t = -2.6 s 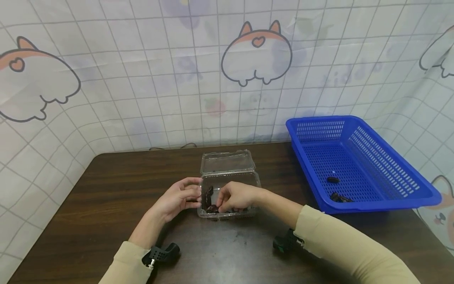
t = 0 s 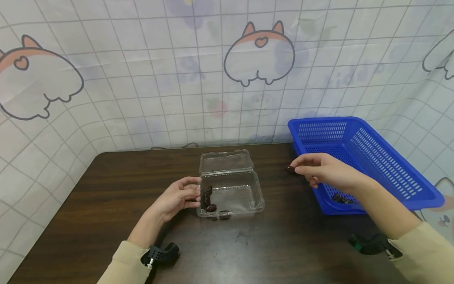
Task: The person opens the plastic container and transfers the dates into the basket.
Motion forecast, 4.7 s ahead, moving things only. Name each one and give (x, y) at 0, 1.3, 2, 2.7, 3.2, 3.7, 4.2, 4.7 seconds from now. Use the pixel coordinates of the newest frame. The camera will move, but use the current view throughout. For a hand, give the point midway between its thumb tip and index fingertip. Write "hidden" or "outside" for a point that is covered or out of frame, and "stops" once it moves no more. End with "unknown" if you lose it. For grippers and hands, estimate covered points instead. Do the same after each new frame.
dark red date: (292, 170) (322, 166) (327, 172) hidden hidden hidden hidden hidden
right hand: (290, 168) (320, 164) (325, 169) (320, 165) (308, 163) (295, 166) (277, 172) (263, 181)

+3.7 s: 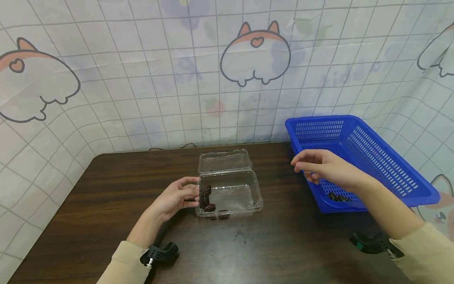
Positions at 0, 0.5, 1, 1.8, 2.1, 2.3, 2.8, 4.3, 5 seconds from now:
right hand: (292, 165) (274, 171) (261, 180) (244, 189) (236, 190) (232, 192) (228, 199) (224, 207) (224, 208)

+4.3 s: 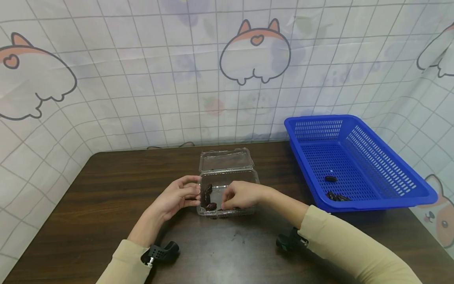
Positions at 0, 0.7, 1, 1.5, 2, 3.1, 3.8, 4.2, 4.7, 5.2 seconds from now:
dark red date: (224, 213) (223, 213) (220, 210) (217, 203) (220, 193) (236, 181) (253, 175) (265, 172) (287, 166) (308, 164)
right hand: (223, 206) (223, 207) (221, 207) (219, 202) (220, 192) (234, 178) (250, 173) (262, 170) (283, 164) (303, 163)

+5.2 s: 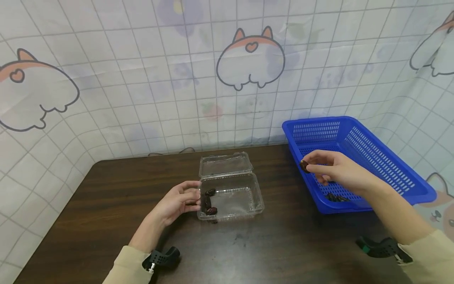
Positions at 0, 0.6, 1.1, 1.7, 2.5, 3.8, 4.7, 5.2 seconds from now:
dark red date: (305, 166) (325, 166) (330, 170) hidden hidden hidden hidden hidden
right hand: (301, 164) (321, 163) (325, 167) (321, 170) (295, 167) (239, 184) (217, 189) (214, 189)

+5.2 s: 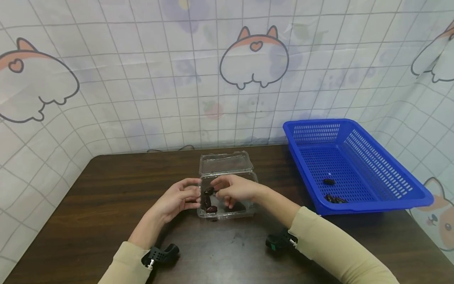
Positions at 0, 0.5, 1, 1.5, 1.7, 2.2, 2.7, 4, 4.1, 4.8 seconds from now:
dark red date: (210, 191) (209, 193) (208, 194) (208, 194) (208, 195) (208, 196) (208, 196) (234, 177) (239, 175) (280, 160)
right hand: (214, 187) (211, 191) (210, 192) (208, 191) (209, 193) (209, 195) (209, 194) (235, 176) (239, 174) (278, 159)

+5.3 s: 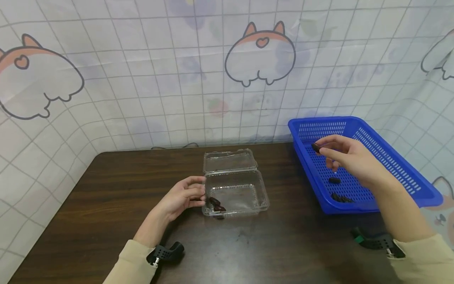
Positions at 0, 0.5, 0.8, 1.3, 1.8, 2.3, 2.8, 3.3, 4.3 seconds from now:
dark red date: (317, 148) (329, 154) (338, 167) (355, 189) stops
right hand: (314, 148) (325, 154) (324, 156) (307, 154) (278, 158) (255, 170) (239, 181) (227, 188) (218, 197)

